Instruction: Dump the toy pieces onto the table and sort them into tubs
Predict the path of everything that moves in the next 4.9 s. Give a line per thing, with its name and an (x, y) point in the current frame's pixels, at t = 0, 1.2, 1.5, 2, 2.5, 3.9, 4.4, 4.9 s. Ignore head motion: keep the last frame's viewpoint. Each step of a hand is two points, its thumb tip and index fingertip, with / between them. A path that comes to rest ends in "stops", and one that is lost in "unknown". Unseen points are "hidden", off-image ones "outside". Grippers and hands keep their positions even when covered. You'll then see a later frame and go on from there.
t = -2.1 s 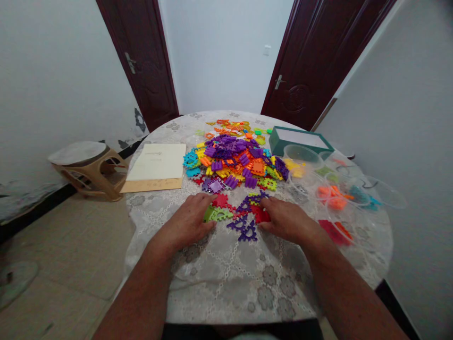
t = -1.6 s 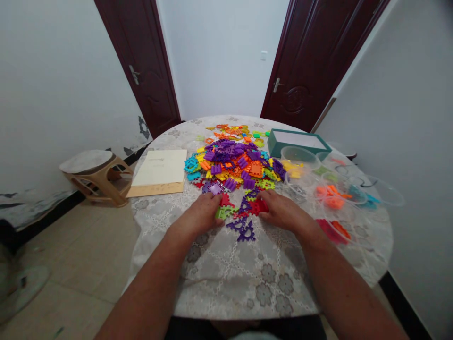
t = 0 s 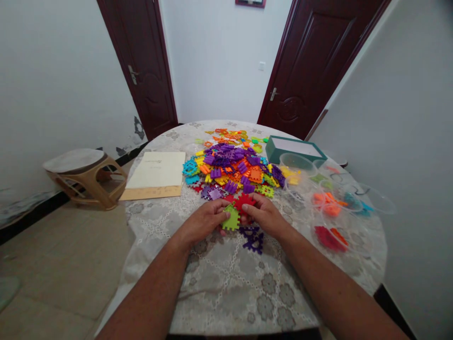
red square toy piece: (244, 203) (244, 210) (241, 208) (236, 206) (237, 205) (233, 204) (243, 212) (270, 209)
lime green square toy piece: (231, 219) (226, 203) (231, 206) (231, 206) (231, 204) hidden hidden hidden
left hand: (235, 215)/(239, 209) (226, 208)/(229, 196) (236, 211)/(236, 202) (238, 212)/(237, 210) (237, 210)/(236, 214) (235, 206)/(233, 202) (241, 217)/(241, 209) (235, 209)/(233, 205)
right hand: (241, 206)/(241, 205) (245, 212)/(240, 209) (239, 213)/(243, 209) (239, 214)/(234, 197) (242, 209)/(234, 194) (239, 206)/(235, 198) (247, 215)/(247, 210) (275, 211)/(272, 206)

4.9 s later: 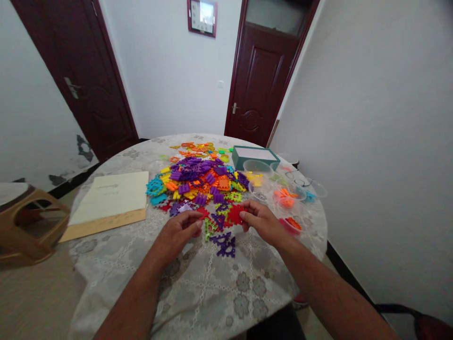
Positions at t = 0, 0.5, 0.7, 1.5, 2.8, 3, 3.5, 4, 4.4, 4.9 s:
red square toy piece: (236, 214) (232, 217) (271, 204) hidden hidden hidden hidden hidden hidden hidden
lime green triangle toy piece: (210, 228) (210, 228) (210, 228) (210, 228) (210, 228) (211, 228) (205, 223) (200, 214) stops
purple triangle toy piece: hidden hidden (235, 209) hidden (225, 207) (225, 210) (231, 204) (234, 208) (232, 208) (229, 204)
left hand: (205, 222)/(204, 218) (209, 228)/(208, 231) (207, 225)/(207, 229) (214, 235)/(218, 231) (208, 235)/(211, 222) (210, 238)/(212, 223) (201, 231)/(203, 226) (196, 225)/(200, 218) (192, 223)/(197, 215) (193, 220)/(198, 215)
right hand: (240, 214)/(238, 211) (238, 220)/(233, 216) (276, 211)/(270, 204) (226, 238)/(220, 234) (233, 211)/(223, 204) (230, 214)/(225, 208) (232, 209)/(231, 209) (234, 199)/(230, 200) (232, 201)/(229, 203) (229, 202)/(227, 203)

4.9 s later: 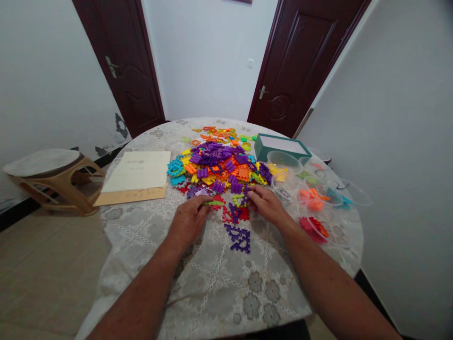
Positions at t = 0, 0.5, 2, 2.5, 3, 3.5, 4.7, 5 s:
purple triangle toy piece: (235, 212) (235, 210) (231, 214) (227, 220) (227, 215) (213, 200) stops
purple triangle toy piece: (247, 195) hidden hidden hidden hidden (250, 204) stops
pair of purple triangle toy pieces: (239, 239) (239, 239) (239, 239) (239, 239) (239, 239) (240, 242) (246, 242) (238, 222)
left hand: (209, 206)/(214, 201) (212, 209)/(216, 201) (222, 213)/(223, 202) (225, 220)/(232, 211) (224, 219)/(230, 213) (212, 204)/(211, 197) stops
right hand: (248, 193)/(245, 194) (241, 202)/(235, 198) (237, 217)/(231, 210) (230, 225)/(217, 213) (227, 214)/(220, 204) (246, 259)/(236, 232) (249, 252)/(244, 240) (235, 227)/(237, 228)

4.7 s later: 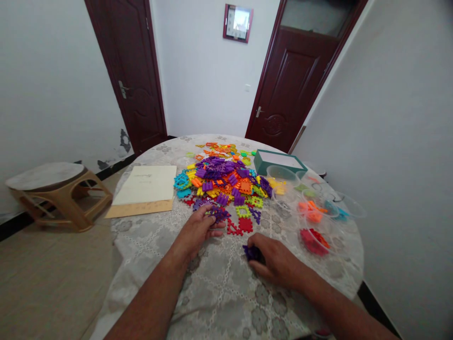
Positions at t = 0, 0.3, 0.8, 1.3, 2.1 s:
pair of purple triangle toy pieces: (252, 253) (244, 232) (231, 209) (228, 210) (223, 211)
right hand: (256, 264)/(249, 251) (241, 238)/(243, 239) (232, 209)/(233, 216) (222, 222)/(218, 215) (233, 210)/(230, 208)

